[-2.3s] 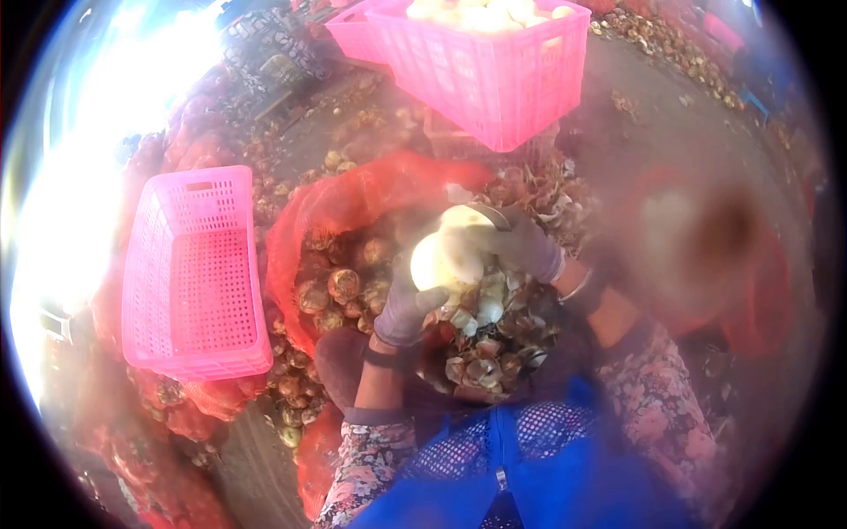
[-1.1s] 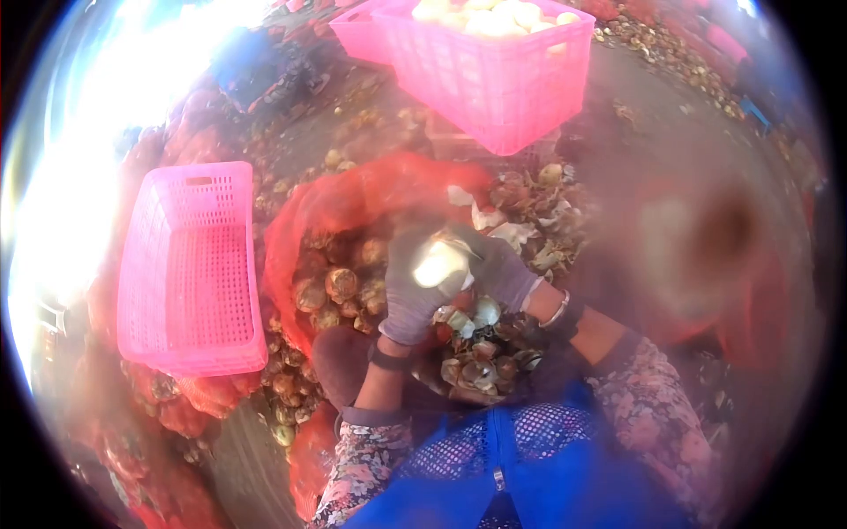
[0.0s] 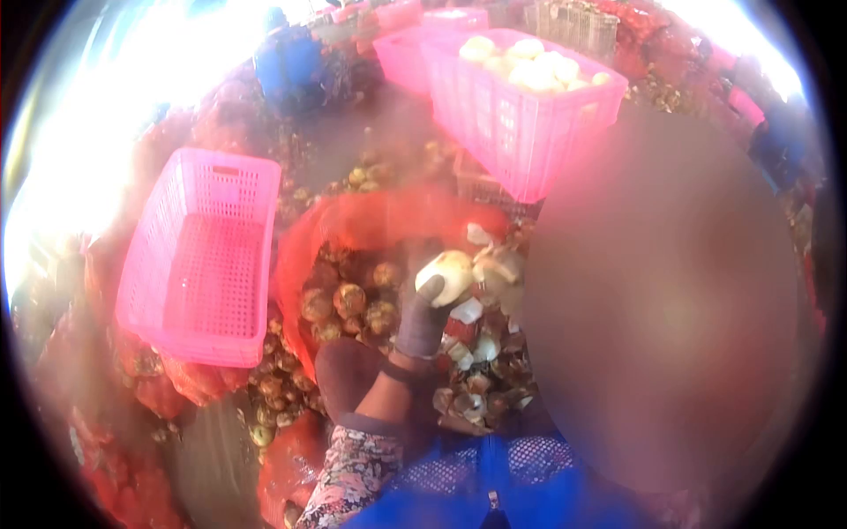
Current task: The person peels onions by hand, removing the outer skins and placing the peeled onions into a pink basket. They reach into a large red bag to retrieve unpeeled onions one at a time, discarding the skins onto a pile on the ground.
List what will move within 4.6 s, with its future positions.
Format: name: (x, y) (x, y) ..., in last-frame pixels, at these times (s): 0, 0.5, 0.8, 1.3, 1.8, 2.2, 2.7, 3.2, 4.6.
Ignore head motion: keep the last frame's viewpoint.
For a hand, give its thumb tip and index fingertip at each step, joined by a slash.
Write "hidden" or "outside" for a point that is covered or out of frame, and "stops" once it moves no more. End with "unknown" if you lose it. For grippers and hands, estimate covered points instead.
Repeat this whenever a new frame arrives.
white peeled onion: (445, 276) (446, 276) (457, 283) (451, 280) (445, 276) (456, 286) (419, 271) (448, 271) (442, 279)
small curved knife: (492, 279) (482, 295) (486, 274) (513, 252) (529, 239) (541, 234) (520, 253) (499, 271) (501, 264)
left hand: (438, 279)/(455, 256) (470, 291)/(444, 250) (480, 301)/(441, 256) (442, 286)/(452, 253) (445, 277)/(456, 256) (472, 296)/(471, 267) (422, 274)/(428, 250) (455, 278)/(446, 257) (453, 283)/(456, 263)
right hand: (485, 281)/(482, 265) (478, 290)/(475, 248) (477, 283)/(470, 260) (495, 284)/(482, 257) (504, 251)/(507, 229) (508, 250)/(517, 213) (502, 264)/(500, 230) (476, 289)/(472, 256) (477, 282)/(474, 249)

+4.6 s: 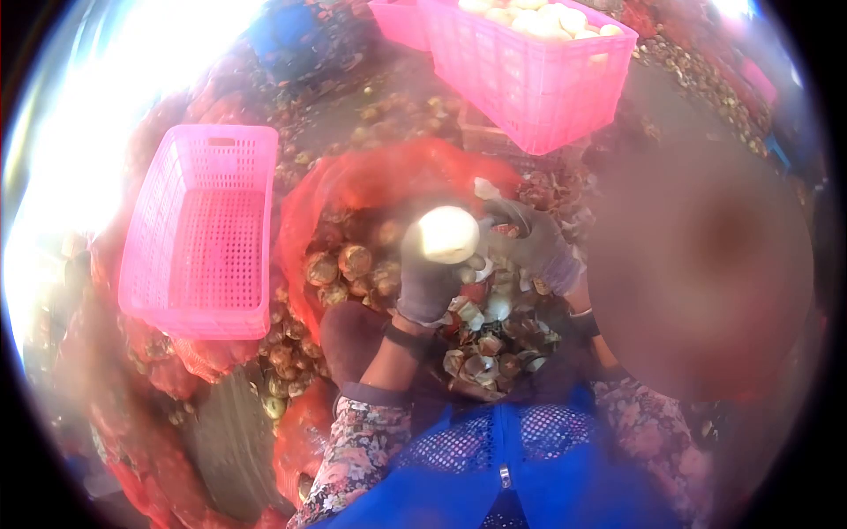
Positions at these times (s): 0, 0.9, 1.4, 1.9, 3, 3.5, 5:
white peeled onion: (447, 234) (446, 231) (450, 232) (455, 230) (465, 241) (477, 244) (450, 239)
small curved knife: (511, 217) (482, 256) (482, 255) (489, 252) (502, 255) (510, 241) (524, 213)
left hand: (460, 238)/(463, 216) (411, 222)/(456, 220) (429, 225)/(462, 228) (443, 233)/(451, 219) (452, 232)/(475, 227) (464, 234)/(482, 231) (448, 233)/(460, 220)
right hand: (486, 237)/(482, 202) (486, 264)/(476, 228) (485, 256)/(475, 238) (487, 251)/(474, 240) (477, 277)/(474, 213) (493, 244)/(490, 201) (511, 226)/(503, 212)

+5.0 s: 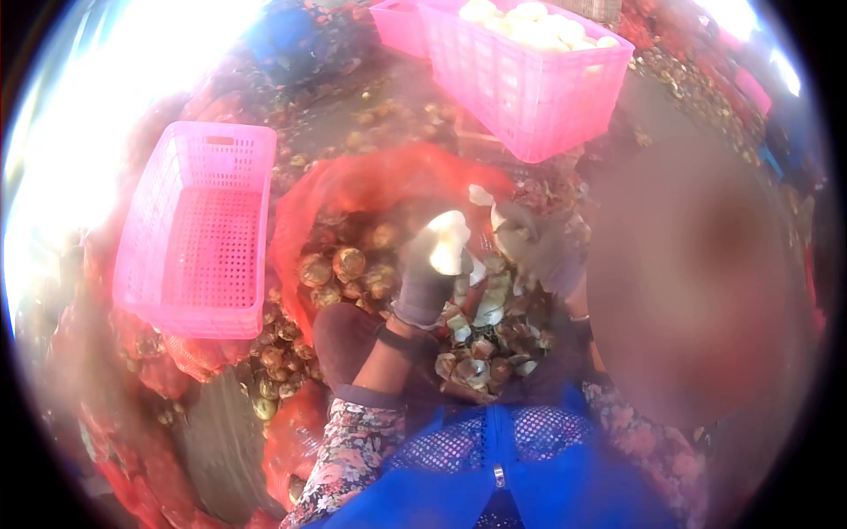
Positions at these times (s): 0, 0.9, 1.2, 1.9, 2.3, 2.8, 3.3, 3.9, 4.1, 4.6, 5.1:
white peeled onion: (446, 242) (465, 270) (463, 254) (429, 233) (669, 261) hidden hidden hidden hidden hidden hidden
yellow-brown onion: hidden hidden hidden hidden hidden hidden hidden hidden (367, 230) (442, 215) (435, 219)
small curved knife: (519, 218) (494, 266) (491, 259) (476, 268) (469, 272) (453, 274) (427, 246) (399, 216) (391, 207) (472, 176) (481, 223)
left hand: (444, 236)/(455, 224) (467, 259)/(485, 256) (469, 253)/(472, 244) (409, 229)/(431, 222) (521, 229)/(504, 184) (264, 211)/(276, 192) (360, 206)/(368, 189) (320, 209)/(329, 198) (332, 207)/(332, 198) (451, 230)/(434, 189) (461, 234)/(430, 191)
right hand: (506, 230)/(498, 217) (478, 292)/(468, 287) (476, 277)/(470, 285) (490, 286)/(493, 282) (491, 302)/(469, 281) (456, 279)/(441, 265) (417, 282)/(420, 270) (393, 281)/(401, 273) (387, 225)/(385, 233) (467, 189)/(461, 215) (487, 237)/(466, 202)

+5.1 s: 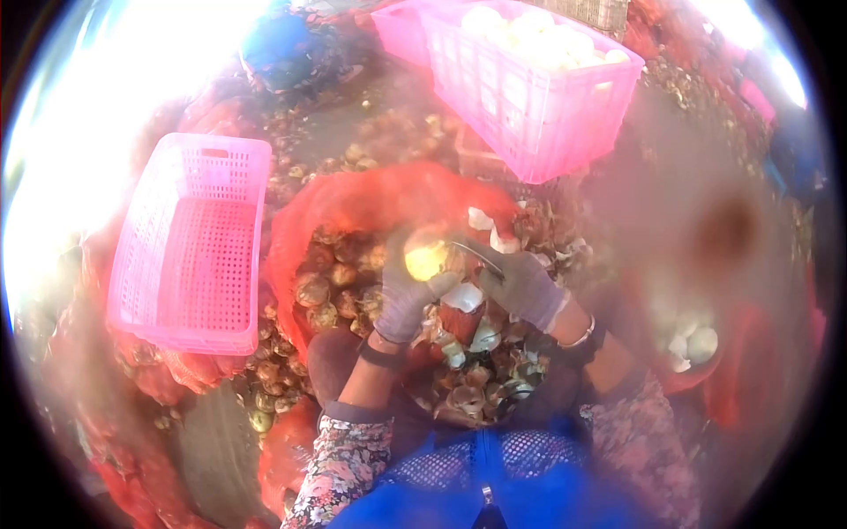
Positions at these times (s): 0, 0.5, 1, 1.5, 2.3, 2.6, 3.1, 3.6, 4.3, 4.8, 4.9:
yellow-brown onion: (429, 257) (429, 260) (437, 265) (449, 279) (452, 289) (456, 281) (442, 265) (414, 265) (433, 257) (434, 264) (438, 268)
small curved knife: (478, 258) (472, 265) (476, 268) (472, 258) (484, 259) (528, 221) (490, 252) (546, 198) (479, 256) (474, 268) (473, 266)
left hand: (456, 275)/(424, 224) (453, 278)/(410, 228) (460, 277)/(429, 236) (452, 272)/(464, 251) (438, 273)/(470, 266) (443, 269)/(469, 257) (451, 271)/(451, 243) (382, 263)/(431, 236) (464, 278)/(428, 225) (458, 282)/(419, 234) (462, 285)/(423, 237)
right hand: (483, 272)/(463, 236) (469, 276)/(457, 252) (479, 273)/(460, 248) (477, 249)/(462, 227) (476, 287)/(466, 247) (493, 259)/(488, 254) (472, 266)/(474, 237) (528, 205)/(522, 197) (468, 265)/(459, 245) (474, 280)/(462, 237) (472, 280)/(460, 236)

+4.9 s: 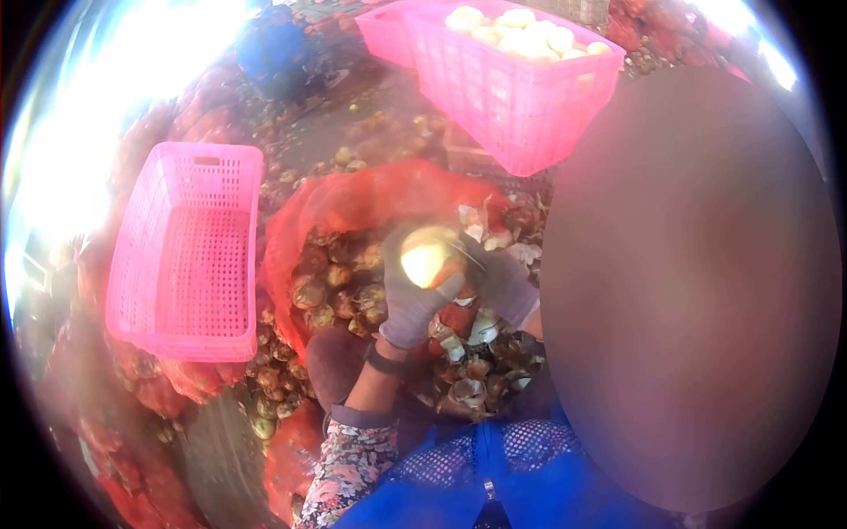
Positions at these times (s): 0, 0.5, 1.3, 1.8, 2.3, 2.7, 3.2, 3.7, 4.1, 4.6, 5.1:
yellow-brown onion: (433, 258) (437, 264) (455, 268) (457, 273) (439, 261) (454, 267) (436, 253) (429, 256) (434, 260) (427, 257) (458, 277)
small curved knife: (467, 257) (483, 243) (512, 217) (496, 244) (481, 268) (479, 229) (479, 264) (478, 258) (489, 241) (497, 246) (470, 253)
left hand: (457, 274)/(416, 229) (406, 258)/(452, 238) (440, 262)/(461, 242) (455, 288)/(471, 239) (457, 273)/(444, 231) (477, 291)/(439, 224) (456, 269)/(426, 227) (454, 269)/(414, 230) (457, 276)/(416, 231) (453, 272)/(412, 228) (478, 294)/(454, 250)
right hand: (466, 270)/(453, 228) (455, 263)/(441, 232) (485, 238)/(483, 208) (533, 197)/(527, 199) (477, 262)/(463, 231) (476, 261)/(466, 230) (467, 261)/(464, 224) (465, 265)/(459, 232) (481, 246)/(477, 240) (487, 245)/(479, 219) (468, 267)/(454, 241)

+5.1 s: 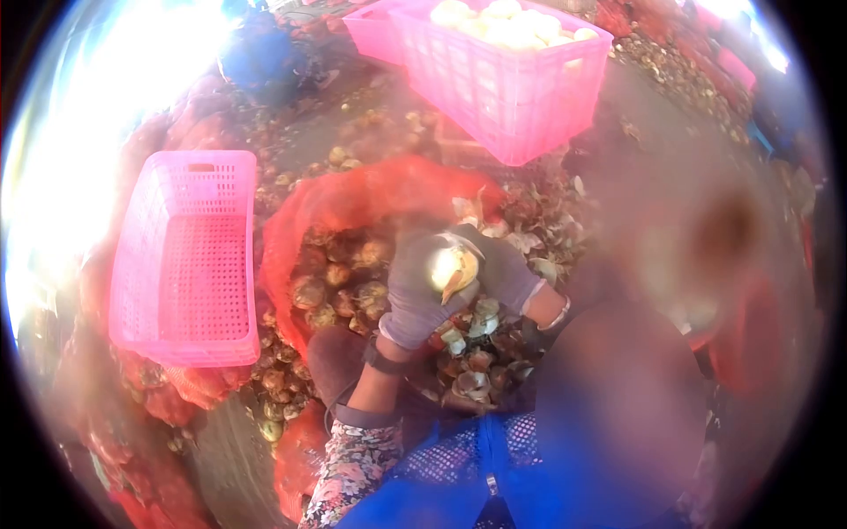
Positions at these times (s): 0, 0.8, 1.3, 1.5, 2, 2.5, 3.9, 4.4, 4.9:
yellow-brown onion: (451, 268) (434, 251) (431, 257) (428, 253) (420, 247) (376, 243) (375, 246) (478, 230) hidden
small curved knife: (463, 245) (480, 244) (489, 234) (496, 219) (484, 253) hidden hidden hidden hidden
left hand: (472, 285)/(445, 242) (462, 266)/(421, 226) (443, 267)/(420, 230) (425, 261)/(423, 226) (423, 244)/(429, 226) (339, 243)/(380, 217) (364, 243)/(399, 222) (439, 263)/(420, 218) (463, 303)/(465, 259)
right hand: (462, 259)/(447, 234) (467, 259)/(457, 228) (468, 239)/(471, 225) (477, 224)/(478, 210) (465, 252)/(466, 227) (525, 198)/(521, 172) (527, 206)/(516, 183) (521, 203)/(485, 213) (400, 254)/(401, 263)

